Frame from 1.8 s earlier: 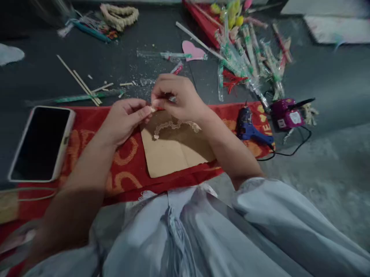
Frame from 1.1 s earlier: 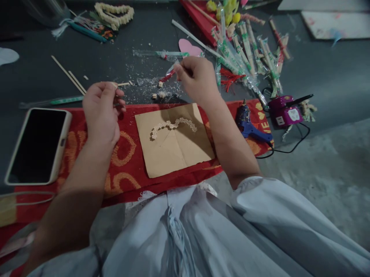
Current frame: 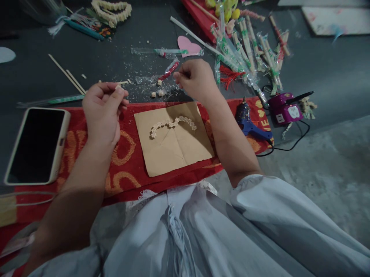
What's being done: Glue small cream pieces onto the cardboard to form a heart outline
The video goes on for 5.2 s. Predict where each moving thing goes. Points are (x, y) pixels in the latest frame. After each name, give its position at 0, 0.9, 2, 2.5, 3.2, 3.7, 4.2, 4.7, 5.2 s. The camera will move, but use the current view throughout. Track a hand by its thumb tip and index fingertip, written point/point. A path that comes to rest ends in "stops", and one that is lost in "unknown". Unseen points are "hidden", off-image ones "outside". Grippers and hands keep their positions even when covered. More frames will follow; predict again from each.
small cream flower-shaped piece: (119, 88) (149, 107) (148, 107) (137, 97) (125, 91) (128, 92) (135, 97) (141, 104) (145, 103)
left hand: (122, 89)/(117, 87) (154, 105)/(149, 105) (153, 108)/(149, 108) (137, 95)/(138, 97) (125, 94)/(123, 90) (128, 94)/(128, 90) (131, 93)/(141, 95) (139, 95)/(139, 110) (148, 105)/(146, 119)
right hand: (176, 75)/(178, 85) (142, 110)/(149, 104) (145, 106)/(153, 107) (159, 85)/(162, 91) (178, 77)/(177, 82) (174, 81)/(178, 85) (157, 92)/(155, 90) (141, 106)/(137, 101) (146, 105)/(145, 108)

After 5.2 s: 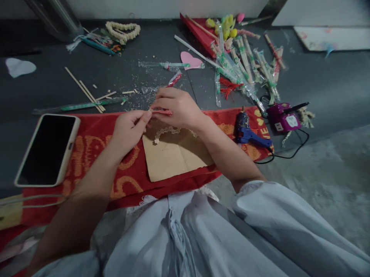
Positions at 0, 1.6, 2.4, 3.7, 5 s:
small cream flower-shaped piece: (151, 111) hidden (213, 143) (197, 139) (197, 138)
left hand: (153, 113)/(150, 126) (134, 112)/(127, 96) (199, 158)/(198, 153) (195, 144)/(195, 142) (195, 145)/(195, 139)

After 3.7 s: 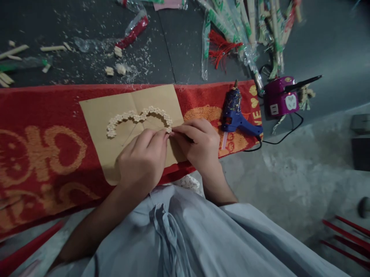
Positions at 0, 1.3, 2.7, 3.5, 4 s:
small cream flower-shaped piece: (169, 130) (169, 129) (169, 128) (170, 130) (177, 130)
left hand: (166, 138)/(167, 133) (166, 139)/(167, 129) (166, 139)/(167, 128) (167, 143)/(169, 133) (126, 164)/(134, 154)
right hand: (172, 131)/(170, 132) (171, 130)/(171, 132) (171, 131)/(172, 126) (170, 133)/(173, 132) (174, 135)/(179, 132)

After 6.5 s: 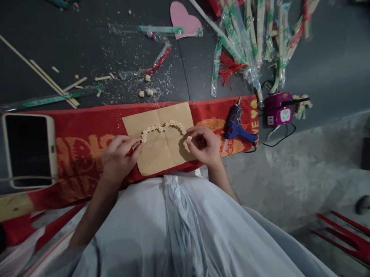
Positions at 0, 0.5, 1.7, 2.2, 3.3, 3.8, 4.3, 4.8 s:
small cream flower-shaped piece: (190, 138) (189, 138) (189, 141) (198, 128) hidden hidden (207, 123) (207, 123)
left hand: (140, 143)/(141, 139) (141, 143)/(141, 140) (141, 143)/(140, 139) (140, 145)/(137, 136) (165, 129)/(164, 125) stops
right hand: (186, 141)/(191, 139) (186, 142)/(191, 140) (186, 144)/(190, 142) (197, 132)/(200, 131) (174, 122)/(168, 122) stops

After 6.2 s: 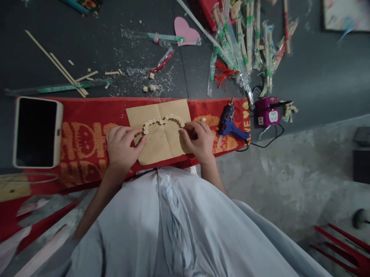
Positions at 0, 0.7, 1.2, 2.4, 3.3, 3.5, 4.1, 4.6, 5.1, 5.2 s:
small cream flower-shaped piece: (203, 119) (203, 119) (203, 119) (203, 119) (203, 119) (203, 119) (196, 113) (188, 100) (191, 104) (190, 104)
small cream flower-shaped piece: (151, 75) (151, 75) (151, 75) (151, 75) (151, 75) (151, 75) (151, 75) (151, 75) (150, 67) (152, 62)
left hand: (142, 136)/(142, 133) (144, 136)/(142, 133) (146, 138)/(143, 133) (143, 137)/(141, 133) (135, 133)/(139, 133) (134, 134)/(138, 133) (134, 132)/(137, 132) (143, 81)/(149, 82) (152, 69)/(152, 69) (152, 66)/(153, 63)
right hand: (182, 130)/(185, 126) (181, 129)/(184, 126) (181, 128)/(183, 126) (185, 130)/(184, 128) (202, 127)/(199, 124) (205, 125)/(204, 119) (198, 115)/(196, 113) (191, 103)/(187, 103) (193, 108)/(189, 107) (192, 109)/(188, 107)

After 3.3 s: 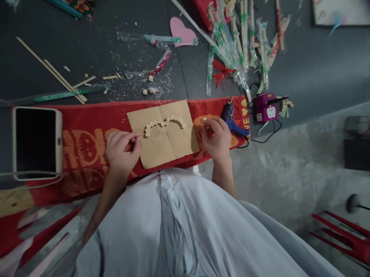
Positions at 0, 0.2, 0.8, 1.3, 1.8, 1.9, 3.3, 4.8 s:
small cream flower-shaped piece: (204, 119) (204, 119) (197, 113) (188, 102) (191, 105) (190, 105) (191, 119) (191, 119)
small cream flower-shaped piece: (150, 78) (150, 78) (150, 78) (150, 78) (149, 70) (151, 65) (176, 155) (184, 133)
left hand: (138, 137)/(141, 137) (137, 138)/(140, 137) (137, 136)/(140, 136) (143, 84)/(148, 85) (151, 73)/(151, 72) (151, 69)/(152, 66) (187, 156)/(176, 158) (178, 153)/(179, 152)
right hand: (204, 127)/(200, 125) (206, 125)/(205, 119) (199, 116)/(197, 114) (191, 104)/(188, 104) (194, 109)/(189, 108) (193, 110)/(189, 108) (178, 157)/(176, 154) (185, 135)/(183, 133)

